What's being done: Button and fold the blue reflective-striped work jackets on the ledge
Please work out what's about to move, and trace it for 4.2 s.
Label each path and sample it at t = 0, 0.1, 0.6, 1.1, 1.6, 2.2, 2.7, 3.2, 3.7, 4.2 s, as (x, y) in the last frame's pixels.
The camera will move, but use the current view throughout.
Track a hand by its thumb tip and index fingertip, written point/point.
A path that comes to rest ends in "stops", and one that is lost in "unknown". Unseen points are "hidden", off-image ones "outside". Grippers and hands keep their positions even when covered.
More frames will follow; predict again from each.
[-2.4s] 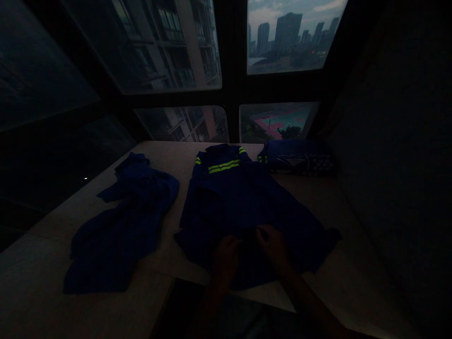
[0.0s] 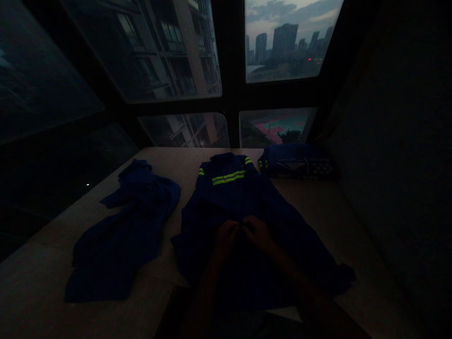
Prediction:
blue reflective-striped work jacket: (242, 231) (242, 231) (242, 233) (244, 238) (245, 238) (245, 240) (246, 242) (246, 243) (245, 244) (244, 250)
left hand: (237, 227)/(241, 226) (238, 228)/(241, 228) (235, 227)/(240, 224) (226, 228)/(228, 221) (239, 211)/(238, 204) (237, 209)/(242, 208) (233, 210)/(239, 207) (236, 210)/(238, 207) (238, 205)/(237, 199) (235, 208)/(241, 207)
right hand: (244, 227)/(241, 225) (245, 228)/(242, 225) (254, 220)/(251, 212) (258, 211)/(254, 203) (243, 206)/(240, 205) (243, 206)/(239, 204) (252, 199)/(249, 197) (247, 207)/(246, 200) (243, 200)/(238, 199) (243, 205)/(239, 203)

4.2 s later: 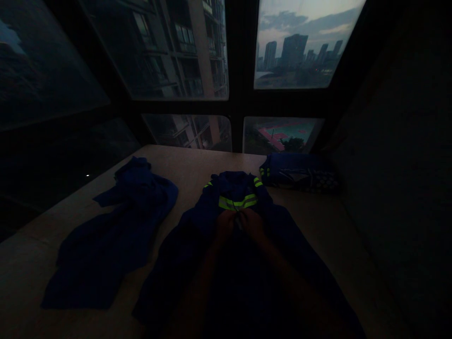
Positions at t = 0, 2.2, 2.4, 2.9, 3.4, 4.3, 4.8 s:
blue reflective-striped work jacket: (239, 262) (231, 242) (220, 235) (141, 219) (136, 217) (129, 215) (129, 215)
left hand: (233, 216)/(239, 215) (228, 247)/(216, 229) (231, 244)/(214, 223) (92, 189)/(73, 174) unknown
right hand: (242, 213)/(237, 211) (244, 221)/(247, 212) (225, 223)/(217, 225) (259, 240)/(254, 241) (257, 244)/(252, 243) (266, 231)/(258, 223) (302, 184)/(299, 176)

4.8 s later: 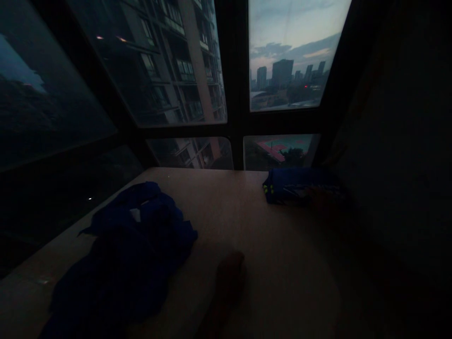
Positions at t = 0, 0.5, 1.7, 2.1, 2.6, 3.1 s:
blue reflective-striped work jacket: (304, 180) hidden (253, 280) (260, 271) (259, 270) (251, 222)
left hand: (239, 266)/(243, 260) (238, 260)/(241, 258) (214, 282)/(213, 268) (213, 280)/(212, 271) (217, 290)/(211, 281) (221, 239)/(219, 235)

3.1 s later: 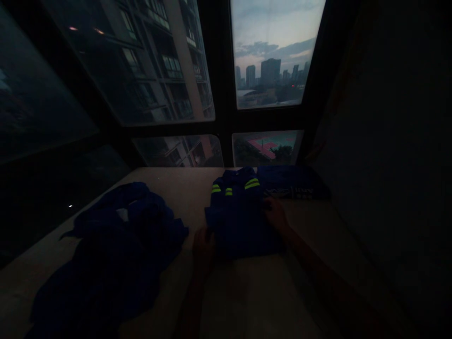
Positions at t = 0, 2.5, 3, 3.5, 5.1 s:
blue reflective-striped work jacket: (240, 217) (245, 247) (247, 254) (248, 246) (253, 257)
left hand: (212, 234)/(210, 231) (209, 271)/(212, 253) (205, 223)/(204, 218) (217, 244)/(217, 239) outside/(258, 338)
right hand: (264, 210)/(261, 203) (291, 201)/(291, 196) (300, 223)/(296, 223) (266, 223)/(262, 215) (257, 240)/(250, 235)

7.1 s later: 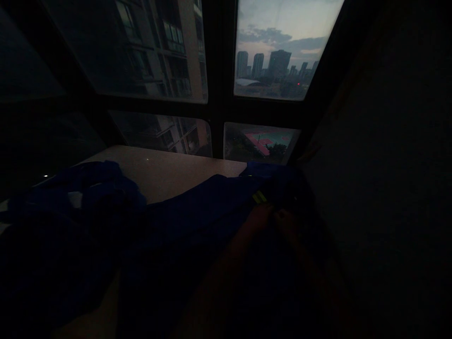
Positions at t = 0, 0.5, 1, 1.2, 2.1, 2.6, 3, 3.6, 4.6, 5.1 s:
blue reflective-striped work jacket: (222, 250) (223, 252) (226, 252) (226, 252) (222, 262) (226, 260) (225, 264) (226, 262) (226, 251) (224, 254)
left hand: (271, 215)/(276, 209) (271, 217)/(276, 211) (272, 218)/(276, 211) (272, 218)/(276, 210) (143, 272)/(150, 264) (142, 275)/(155, 262) (146, 266)/(157, 258) (198, 249)/(201, 230) (213, 207)/(220, 201) (167, 189)/(170, 184)
right hand: (276, 213)/(275, 218) (275, 213)/(277, 218) (277, 214)/(278, 215) (280, 211)/(280, 216) (262, 265)/(262, 268) (137, 289)/(141, 284) outside (293, 316)/(289, 303) (249, 264)/(242, 252) unknown

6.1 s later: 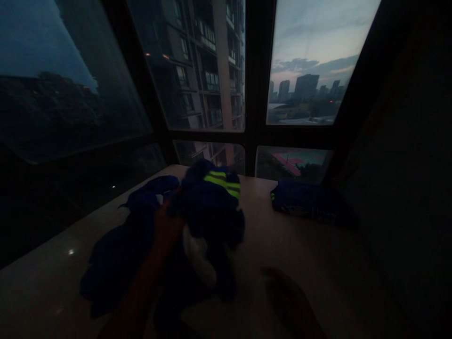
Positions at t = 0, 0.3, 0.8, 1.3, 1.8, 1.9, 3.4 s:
blue reflective-striped work jacket: (205, 231) (137, 181) (160, 212) stops
left hand: (189, 206)/(181, 190) (133, 176)/(115, 157) (180, 212)/(181, 197) (234, 235)/(236, 238) stops
right hand: (273, 283)/(268, 271) (286, 288)/(281, 281) (286, 289)/(279, 281) (315, 281)/(310, 275) (305, 283)/(300, 274) (305, 283)/(299, 274) (313, 239)/(304, 232)

